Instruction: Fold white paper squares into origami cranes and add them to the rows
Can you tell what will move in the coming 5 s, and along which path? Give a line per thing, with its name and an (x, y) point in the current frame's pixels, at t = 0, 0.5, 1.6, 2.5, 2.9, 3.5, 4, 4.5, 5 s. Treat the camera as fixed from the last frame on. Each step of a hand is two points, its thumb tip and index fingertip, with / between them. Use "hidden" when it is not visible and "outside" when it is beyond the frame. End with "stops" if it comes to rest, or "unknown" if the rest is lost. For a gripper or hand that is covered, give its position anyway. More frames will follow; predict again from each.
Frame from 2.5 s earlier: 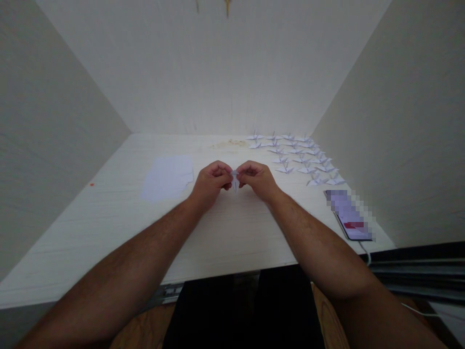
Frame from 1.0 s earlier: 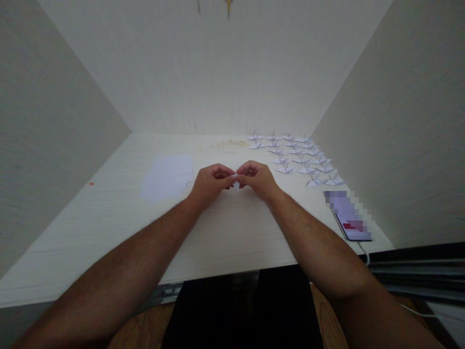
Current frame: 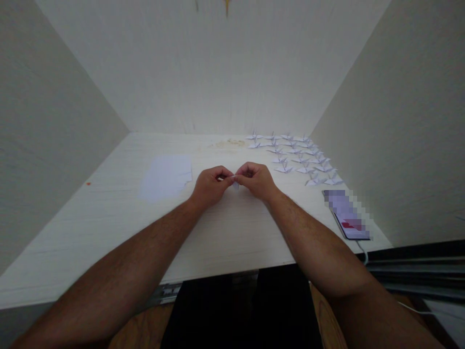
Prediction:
white origami paper crane: (235, 180) (236, 177) (234, 174) (234, 176) (236, 180) (228, 171) (229, 173) stops
left hand: (237, 178)/(234, 180) (235, 174)/(233, 175) (233, 173)/(231, 173) (231, 173)/(229, 174) (236, 179)/(234, 178) (228, 173)/(222, 168) (235, 176)/(230, 173) stops

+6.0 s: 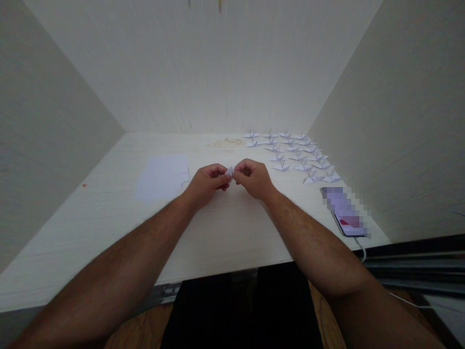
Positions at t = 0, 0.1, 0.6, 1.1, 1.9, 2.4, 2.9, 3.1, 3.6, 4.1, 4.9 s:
white origami paper crane: (230, 174) (230, 174) (229, 182) (228, 183) (229, 181) (230, 180) (228, 176) stops
right hand: (232, 173)/(236, 174) (230, 176)/(233, 173) (230, 180)/(232, 174) (227, 184)/(232, 175) (230, 180)/(236, 175) (232, 181)/(236, 178) (231, 177)/(234, 177) stops

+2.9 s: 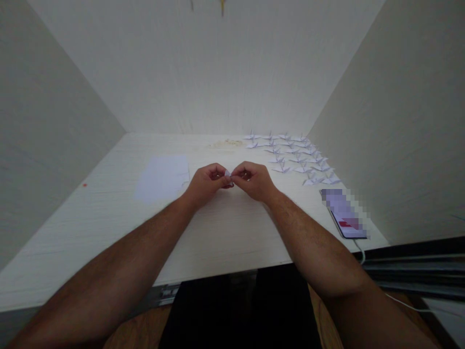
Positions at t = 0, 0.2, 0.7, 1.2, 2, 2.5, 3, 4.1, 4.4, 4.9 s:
left hand: (234, 180)/(227, 177) (234, 178)/(228, 174) (233, 178)/(230, 177) (233, 177)/(229, 177) (230, 175)/(230, 175) (230, 176)/(228, 177) (232, 176)/(228, 179) (230, 175)/(227, 176) (231, 174)/(227, 176) (224, 166)/(227, 165)
right hand: (231, 178)/(234, 178) (231, 176)/(234, 176) (234, 175)/(233, 177) (234, 176)/(234, 177) (231, 175)/(233, 176) (232, 175)/(235, 178) (232, 176)/(235, 179) (224, 184)/(232, 188) (224, 184)/(233, 187) (232, 176)/(235, 178)

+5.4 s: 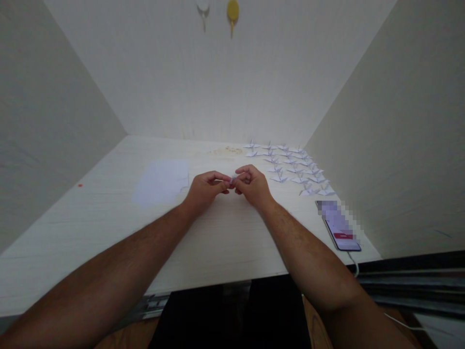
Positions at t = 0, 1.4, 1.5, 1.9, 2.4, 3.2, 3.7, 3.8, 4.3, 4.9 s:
right hand: (231, 180)/(237, 175) (230, 187)/(229, 186) (228, 189)/(229, 187) (231, 188)/(230, 185) (235, 183)/(235, 182) (234, 182)/(234, 186) (234, 182)/(238, 186) (234, 182)/(238, 186) (235, 179)/(240, 174) (233, 183)/(234, 184)

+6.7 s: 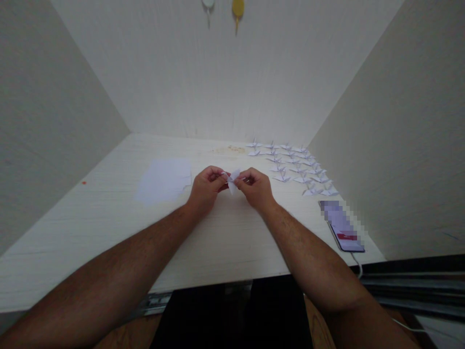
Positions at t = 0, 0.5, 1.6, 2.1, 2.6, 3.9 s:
left hand: (231, 175)/(224, 176) (234, 182)/(226, 177) (233, 181)/(225, 182) stops
right hand: (234, 181)/(238, 181) (234, 183)/(240, 184) (235, 177)/(241, 180) (236, 179)/(242, 181) (235, 180)/(241, 182) (243, 176)/(245, 184)

